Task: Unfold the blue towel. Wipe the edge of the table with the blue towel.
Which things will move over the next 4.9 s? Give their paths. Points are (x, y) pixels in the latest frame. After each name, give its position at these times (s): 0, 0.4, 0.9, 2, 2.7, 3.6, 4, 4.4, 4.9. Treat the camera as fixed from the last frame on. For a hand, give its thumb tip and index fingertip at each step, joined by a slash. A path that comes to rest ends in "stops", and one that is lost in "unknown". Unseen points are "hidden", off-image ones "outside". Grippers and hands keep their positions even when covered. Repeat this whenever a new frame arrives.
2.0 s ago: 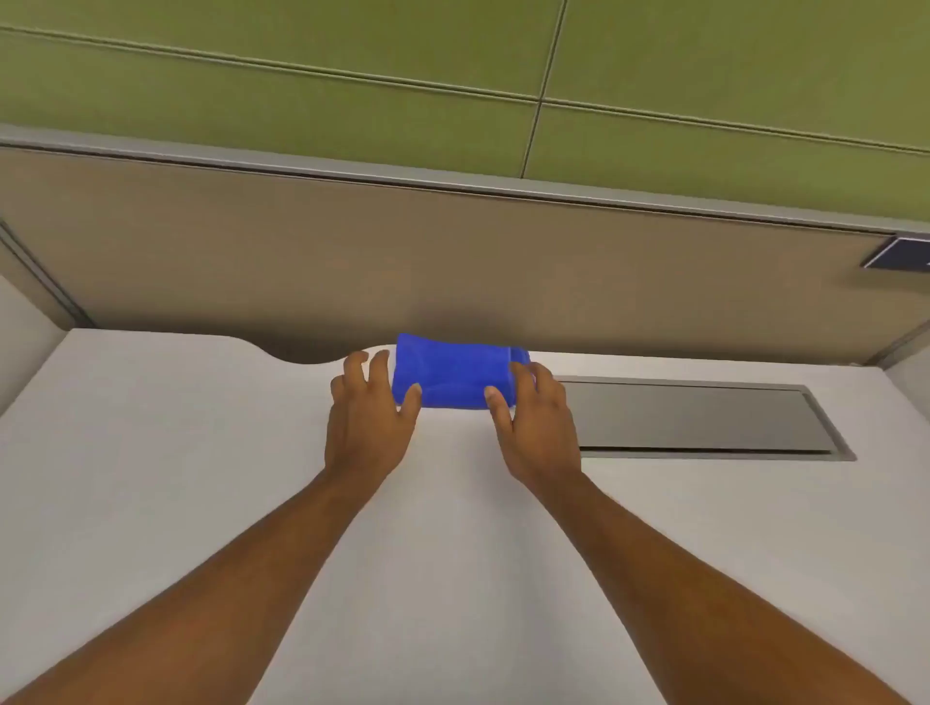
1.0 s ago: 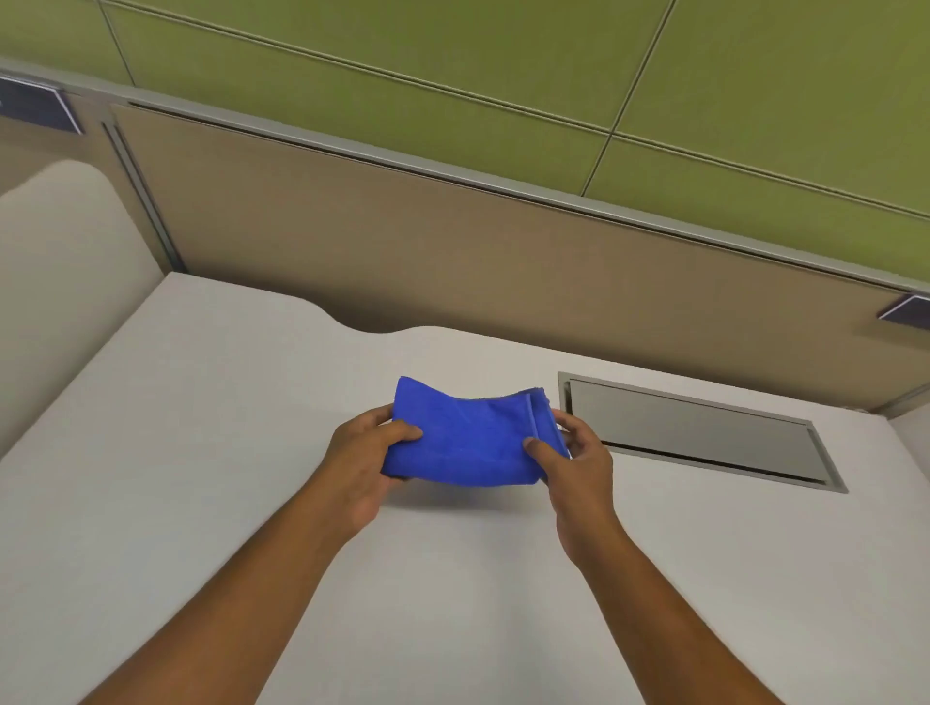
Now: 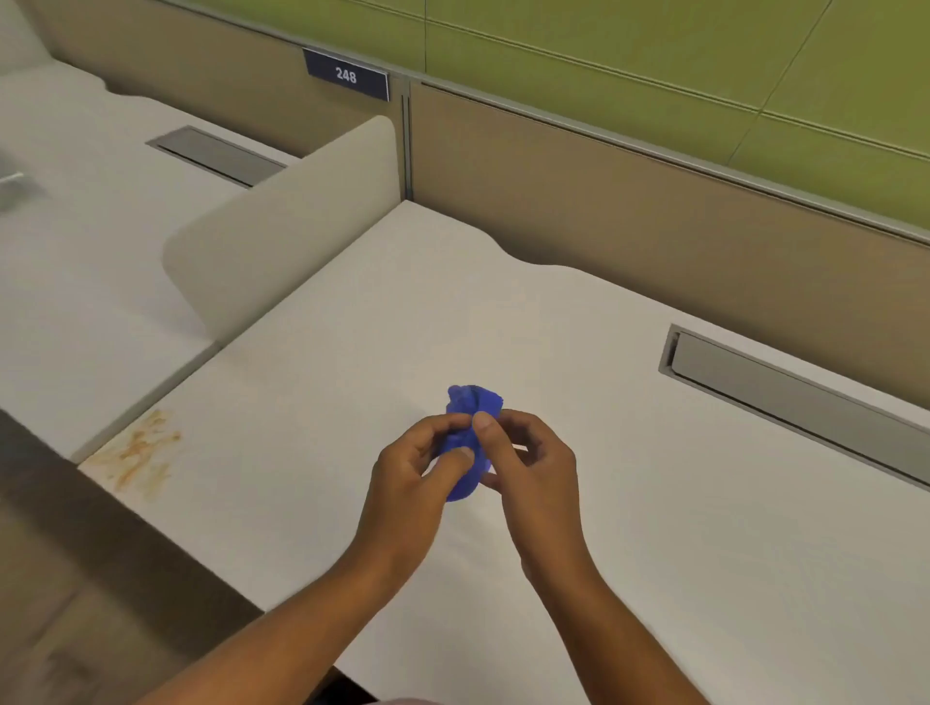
blue towel: (469, 436) (373, 470) (268, 417) (251, 451) (260, 456) (203, 437) (182, 444) (164, 465) (161, 472)
left hand: (466, 446)/(474, 421) (346, 459)/(324, 434) (207, 479)/(188, 463) (205, 468)/(213, 489) (207, 554)/(152, 559) (299, 561)/(286, 516) (282, 561)/(280, 504) (289, 533)/(295, 502) (314, 558)/(304, 516)
right hand: (481, 412)/(480, 413) (411, 450)/(391, 460) (313, 379)/(302, 376) (270, 359)/(266, 362) (187, 483)/(196, 420) (163, 470)/(132, 448) (129, 482)/(106, 449) (119, 508)/(85, 483) (110, 511)/(81, 482)

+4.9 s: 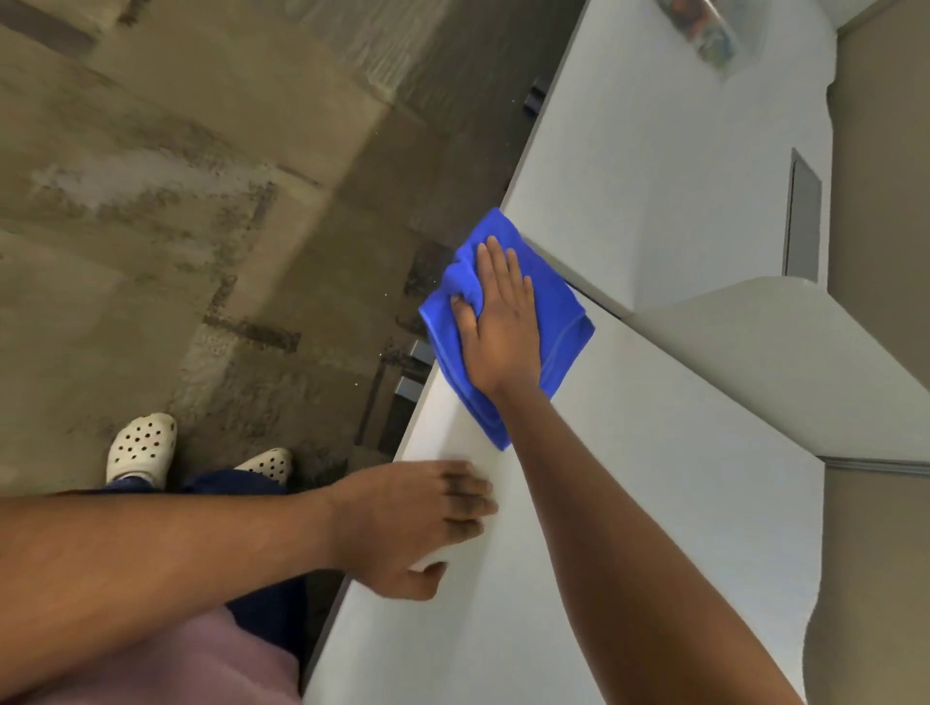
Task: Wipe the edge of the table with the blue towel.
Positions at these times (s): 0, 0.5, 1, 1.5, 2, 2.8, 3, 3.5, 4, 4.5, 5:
blue towel: (504, 324) (491, 335) (586, 356) (534, 337) (523, 338) (578, 407) (513, 372) (493, 338) (577, 374) (609, 483) (607, 382)
left hand: (445, 561)/(480, 510) (439, 575)/(465, 547) (427, 585)/(476, 548) (433, 501)/(412, 410) (441, 449)/(410, 388) stops
right hand: (461, 290)/(484, 248) (445, 321)/(440, 276) (562, 315)/(578, 286) (498, 280)/(533, 249) (483, 317)/(492, 271) (546, 362)/(584, 330) (465, 339)/(491, 292) (448, 305)/(476, 264) (552, 331)/(579, 301) (586, 444)/(614, 411) (582, 337)/(614, 312)

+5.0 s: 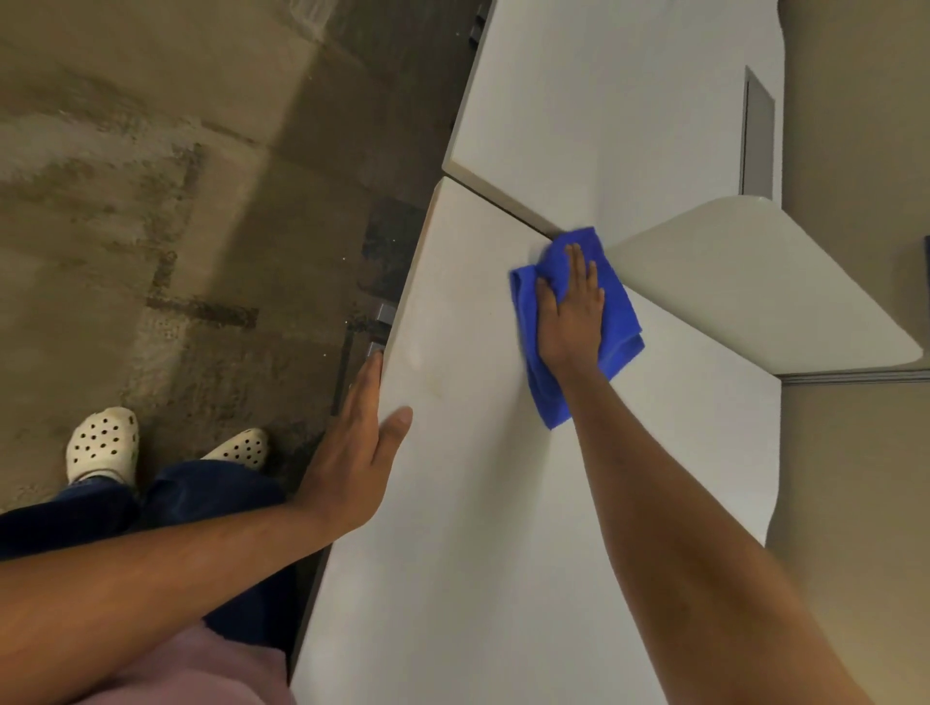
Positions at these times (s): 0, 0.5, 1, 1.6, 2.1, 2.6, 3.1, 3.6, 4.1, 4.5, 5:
blue towel: (574, 323) (484, 334) (468, 241) (443, 315) (458, 242) (419, 339) (442, 227) (424, 321) (447, 237) (464, 258) (445, 324)
left hand: (404, 404)/(378, 348) (403, 404)/(381, 349) (404, 403)/(371, 347) (403, 404)/(368, 347) (401, 402)/(362, 350) (378, 569)/(413, 513) (368, 562)/(416, 517) (365, 555)/(414, 508) (359, 556)/(410, 518) (357, 555)/(410, 517) (362, 562)/(411, 522)
right hand: (546, 280)/(576, 251) (437, 311)/(451, 259) (446, 175)/(445, 206) (389, 309)/(430, 241) (404, 198)/(424, 207) (361, 374)/(389, 365) (406, 182)/(421, 209) (369, 313)/(392, 255) (400, 215)/(417, 234) (437, 219)/(455, 180) (396, 297)/(433, 243)

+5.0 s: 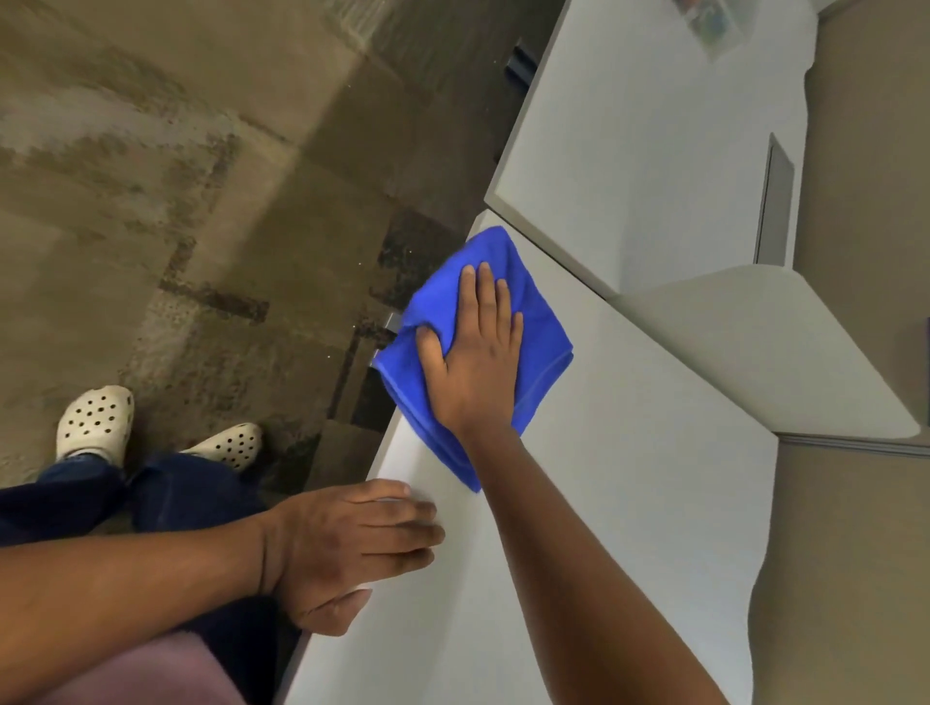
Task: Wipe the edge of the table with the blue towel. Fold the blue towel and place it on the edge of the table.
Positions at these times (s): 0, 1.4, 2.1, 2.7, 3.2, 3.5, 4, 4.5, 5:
blue towel: (474, 352) (454, 439) (402, 510) (608, 340) (520, 374) (541, 371) (527, 372) (537, 358) (529, 357)
left hand: (367, 582)/(417, 546) (322, 618)/(319, 622) (433, 394)/(435, 380) (620, 227)/(652, 225) (434, 310)/(464, 316) (506, 306)/(525, 303) (545, 292)/(542, 283) (511, 297)/(493, 287) (563, 325)/(528, 344)
right hand: (430, 320)/(471, 272) (412, 406)/(438, 355) (474, 487)/(505, 450) (652, 414)/(671, 409) (462, 481)/(478, 464) (544, 460)/(564, 453) (575, 416)/(586, 419) (491, 429)/(524, 394) (530, 434)/(537, 395)

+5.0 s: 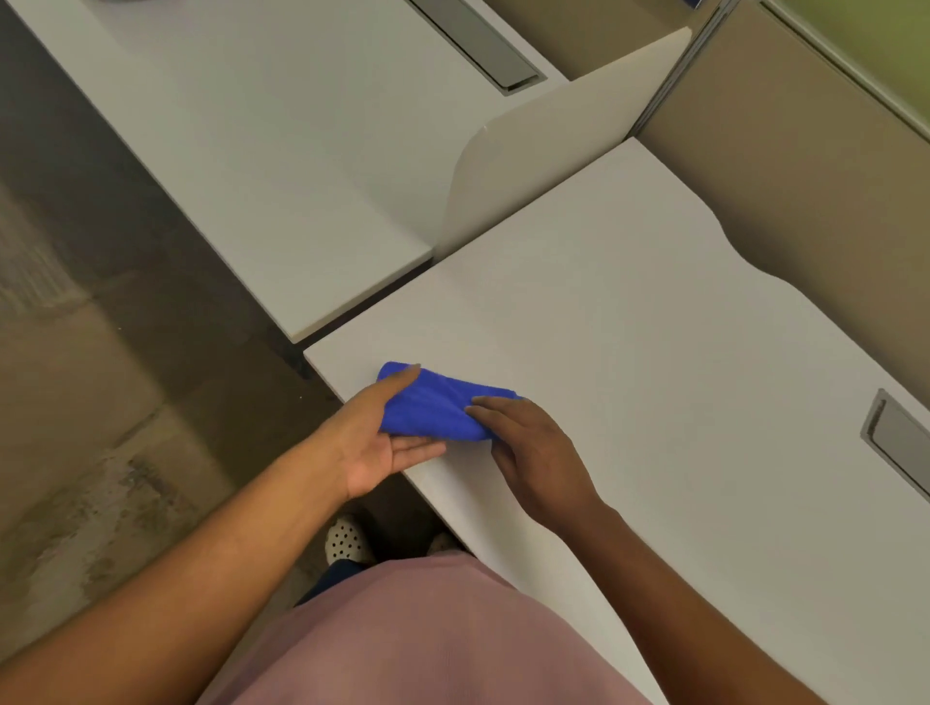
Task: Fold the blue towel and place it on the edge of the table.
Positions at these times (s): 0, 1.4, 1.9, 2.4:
blue towel: (440, 404) (832, 423) (855, 351) (850, 351)
left hand: (427, 374)/(430, 394) (802, 381)/(795, 363) (833, 312)/(831, 290) (818, 340)/(816, 322)
right hand: (498, 436)/(473, 408) (871, 460)/(876, 458) (887, 377)/(923, 377) (863, 386)/(866, 376)

